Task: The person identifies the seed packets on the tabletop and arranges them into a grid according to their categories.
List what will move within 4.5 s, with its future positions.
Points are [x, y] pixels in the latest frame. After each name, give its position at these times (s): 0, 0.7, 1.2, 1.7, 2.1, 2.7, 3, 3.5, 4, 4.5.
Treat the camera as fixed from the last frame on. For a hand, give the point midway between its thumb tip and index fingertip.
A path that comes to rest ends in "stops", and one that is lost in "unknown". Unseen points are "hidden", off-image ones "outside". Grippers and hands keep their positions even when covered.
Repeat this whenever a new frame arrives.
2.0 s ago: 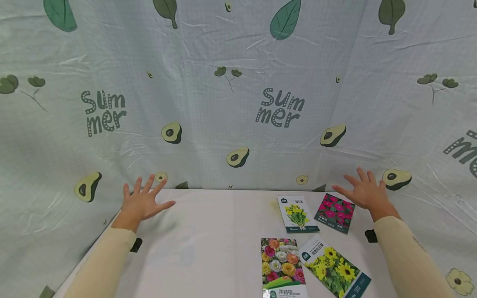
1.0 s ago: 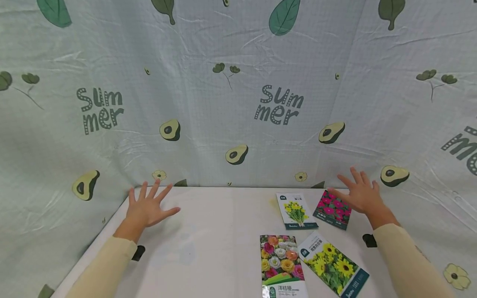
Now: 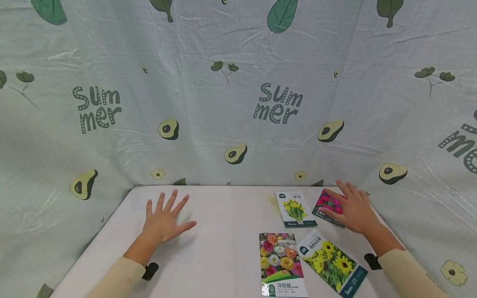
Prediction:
right hand: [322, 201] [313, 222] [310, 237] [308, 242] [307, 249] [305, 256] stops

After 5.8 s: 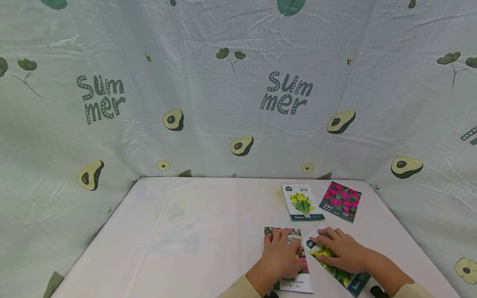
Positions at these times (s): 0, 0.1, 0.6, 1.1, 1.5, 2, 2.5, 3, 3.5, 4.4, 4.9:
multicolored rose-like flower seed packet: [287, 258] [287, 259] [287, 259] [286, 258] [284, 259] [281, 261] [278, 261] [274, 262] [271, 262] [261, 262] [254, 263]
left hand: [302, 255] [302, 255] [302, 256] [302, 256] [299, 257] [297, 258] [294, 258] [291, 259] [287, 259] [276, 259] [269, 258]

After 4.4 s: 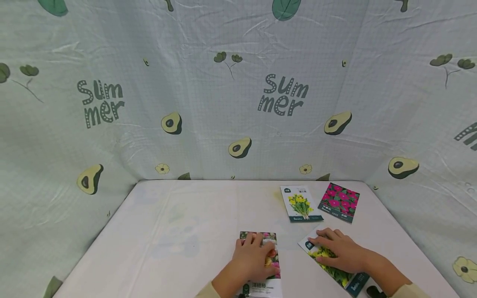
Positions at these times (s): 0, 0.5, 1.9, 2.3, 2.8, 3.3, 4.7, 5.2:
multicolored rose-like flower seed packet: [259, 264] [253, 265] [238, 265] [234, 265] [229, 265] [224, 265] [218, 265] [217, 264]
left hand: [275, 260] [268, 259] [254, 257] [250, 257] [245, 257] [241, 257] [234, 257] [234, 257]

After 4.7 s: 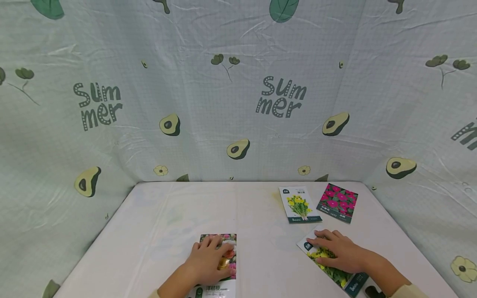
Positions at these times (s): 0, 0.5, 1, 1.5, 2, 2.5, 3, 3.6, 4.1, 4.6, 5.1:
yellow daisy seed packet: [333, 260] [333, 260] [333, 260] [333, 260] [330, 260] [327, 261] [324, 262] [322, 262] [319, 264] [315, 264] [309, 264]
right hand: [307, 252] [308, 252] [308, 254] [309, 254] [306, 254] [305, 254] [303, 253] [300, 254] [299, 255] [294, 255] [290, 255]

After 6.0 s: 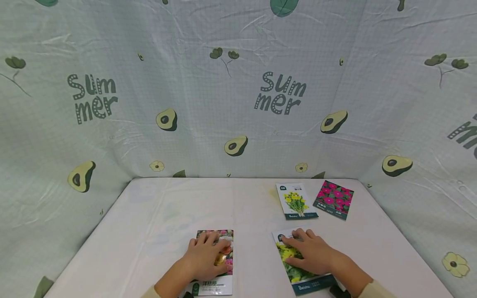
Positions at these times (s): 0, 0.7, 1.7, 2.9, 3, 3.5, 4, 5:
yellow daisy seed packet: [297, 260] [292, 260] [285, 259] [277, 258] [276, 258] [273, 258] [270, 258] [265, 257]
right hand: [280, 250] [273, 250] [268, 250] [259, 248] [258, 248] [255, 248] [251, 248] [246, 248]

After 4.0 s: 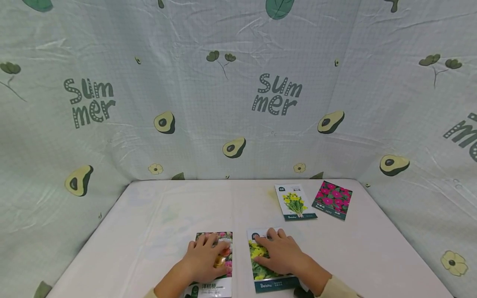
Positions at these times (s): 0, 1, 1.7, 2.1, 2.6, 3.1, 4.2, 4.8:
right hand: [250, 250] [245, 250] [244, 252] [244, 252] [245, 252] [246, 252] [267, 211] [279, 193]

